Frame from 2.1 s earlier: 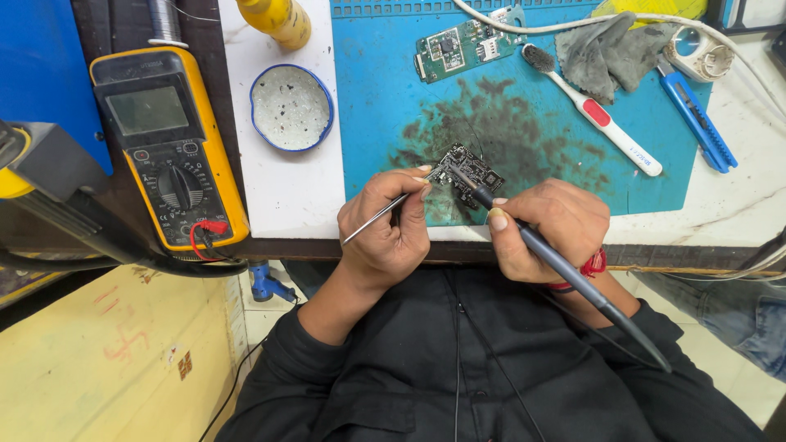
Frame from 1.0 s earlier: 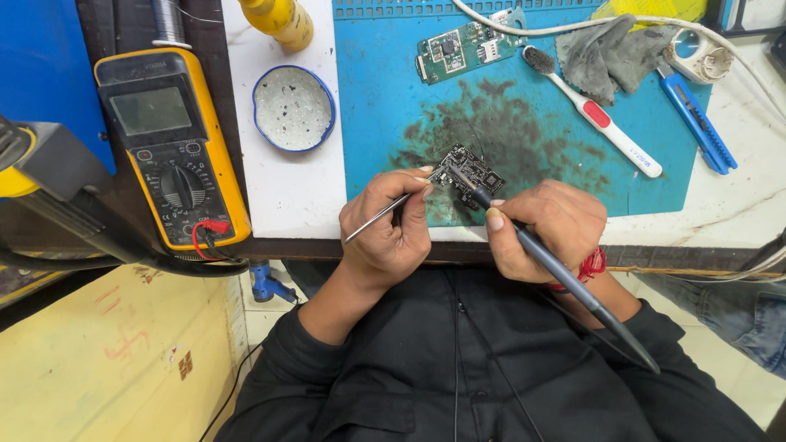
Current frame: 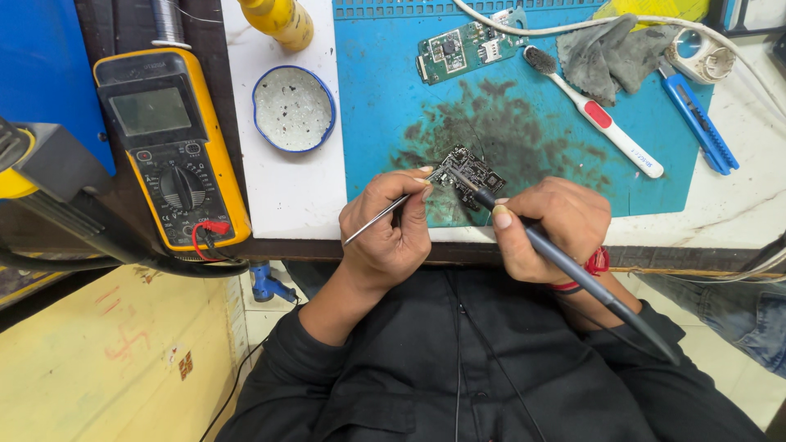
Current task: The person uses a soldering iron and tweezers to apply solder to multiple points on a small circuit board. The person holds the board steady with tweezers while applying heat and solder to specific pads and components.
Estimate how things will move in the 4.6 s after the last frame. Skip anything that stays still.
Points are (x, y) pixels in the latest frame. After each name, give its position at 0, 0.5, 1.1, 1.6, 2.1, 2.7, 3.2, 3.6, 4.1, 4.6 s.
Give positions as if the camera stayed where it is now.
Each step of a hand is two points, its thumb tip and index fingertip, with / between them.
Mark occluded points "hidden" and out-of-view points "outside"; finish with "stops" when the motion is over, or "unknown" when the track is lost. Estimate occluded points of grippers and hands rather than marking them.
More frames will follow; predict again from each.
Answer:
grey soldering iron: (545, 247) (547, 246) (499, 209) (500, 165) (493, 194) (565, 230) (565, 232) stops
small black circuit board: (469, 176) (469, 176) (464, 171) (461, 151) stops
right hand: (500, 203)/(513, 209) (501, 203)/(515, 208) (476, 199)/(480, 165) (481, 138)/(488, 109) (470, 170)/(474, 137) (519, 194)/(526, 188) (515, 199)/(526, 198) (512, 196)/(523, 199) (520, 198)/(529, 202) (518, 198)/(529, 202)

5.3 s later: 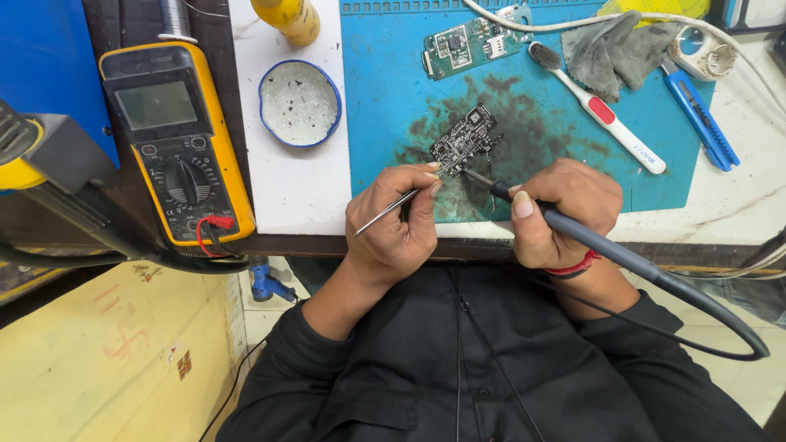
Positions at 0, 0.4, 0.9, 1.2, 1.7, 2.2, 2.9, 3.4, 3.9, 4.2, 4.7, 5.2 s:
grey soldering iron: (570, 227) (569, 227) (567, 226) (565, 226) (565, 227) (563, 245) (556, 250) (559, 250) (495, 162) (481, 173) (479, 169) (560, 180)
metal tweezers: (398, 203) (398, 202) (400, 202) (399, 202) (399, 202) (401, 200) (402, 198) (401, 198) (370, 186) (357, 178) (340, 185) (391, 185)
small black circuit board: (464, 140) (464, 140) (464, 140) (464, 140) (464, 140) (464, 140) (464, 140) (464, 140) (464, 132) (462, 149) (450, 150) (456, 153)
left hand: (433, 180)/(423, 177) (433, 180)/(424, 177) (435, 179)/(425, 176) (434, 179)/(424, 176) (434, 179)/(424, 176) (435, 178)/(425, 175) (436, 178)/(426, 173) (436, 178)/(426, 172) (402, 175)/(383, 162) (382, 168)/(363, 156) (370, 173)/(355, 162) (431, 171)/(422, 162)
right hand: (519, 191)/(530, 196) (519, 191)/(531, 196) (517, 190)/(527, 193) (515, 188)/(527, 192) (516, 189)/(527, 193) (511, 203)/(521, 206) (506, 205)/(515, 206) (513, 202)/(522, 204) (438, 166)/(488, 100) (448, 184)/(459, 124) (438, 177)/(455, 126) (521, 156)/(549, 130)

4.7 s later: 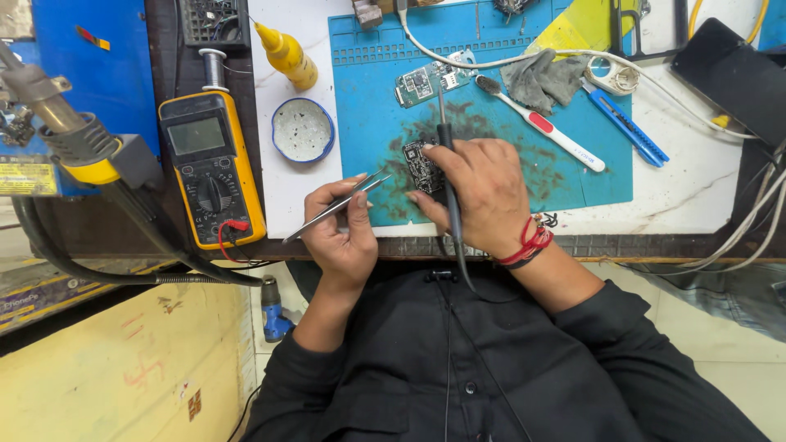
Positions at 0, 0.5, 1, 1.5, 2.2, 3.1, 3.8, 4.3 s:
grey soldering iron: (451, 184) (518, 188) (555, 216) (546, 213) stops
metal tweezers: (338, 206) (378, 202) (403, 216) stops
left hand: (362, 195)/(350, 187) (411, 189)/(403, 181) (435, 198)/(428, 193) stops
right hand: (418, 194)/(427, 149) (483, 170)/(504, 148) (513, 188)/(521, 191) (502, 185)/(509, 189) stops

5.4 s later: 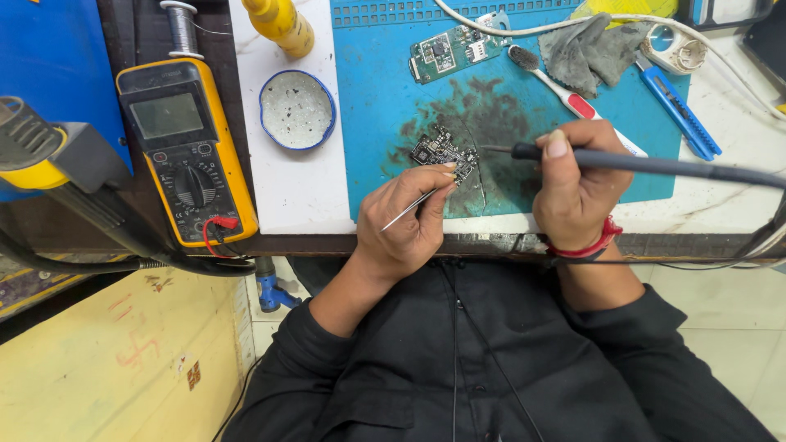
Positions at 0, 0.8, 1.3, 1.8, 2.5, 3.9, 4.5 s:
grey soldering iron: (596, 158) (595, 148) (595, 146) (594, 123) (588, 133) (490, 158) (473, 157)
metal tweezers: (418, 201) (420, 203) (421, 202) (423, 200) (424, 200) (361, 181) (351, 189)
left hand: (450, 183)/(443, 180) (452, 184)/(445, 181) (453, 184)/(446, 181) (454, 183)/(447, 178) (454, 182)/(447, 179) (395, 173)/(388, 161) (375, 176)/(372, 164)
right hand: (558, 138)/(553, 149) (558, 129)/(551, 143) (557, 128)/(550, 142) (554, 118)/(547, 135) (545, 130)/(547, 144) (453, 167)/(468, 118) (458, 170)/(454, 126)

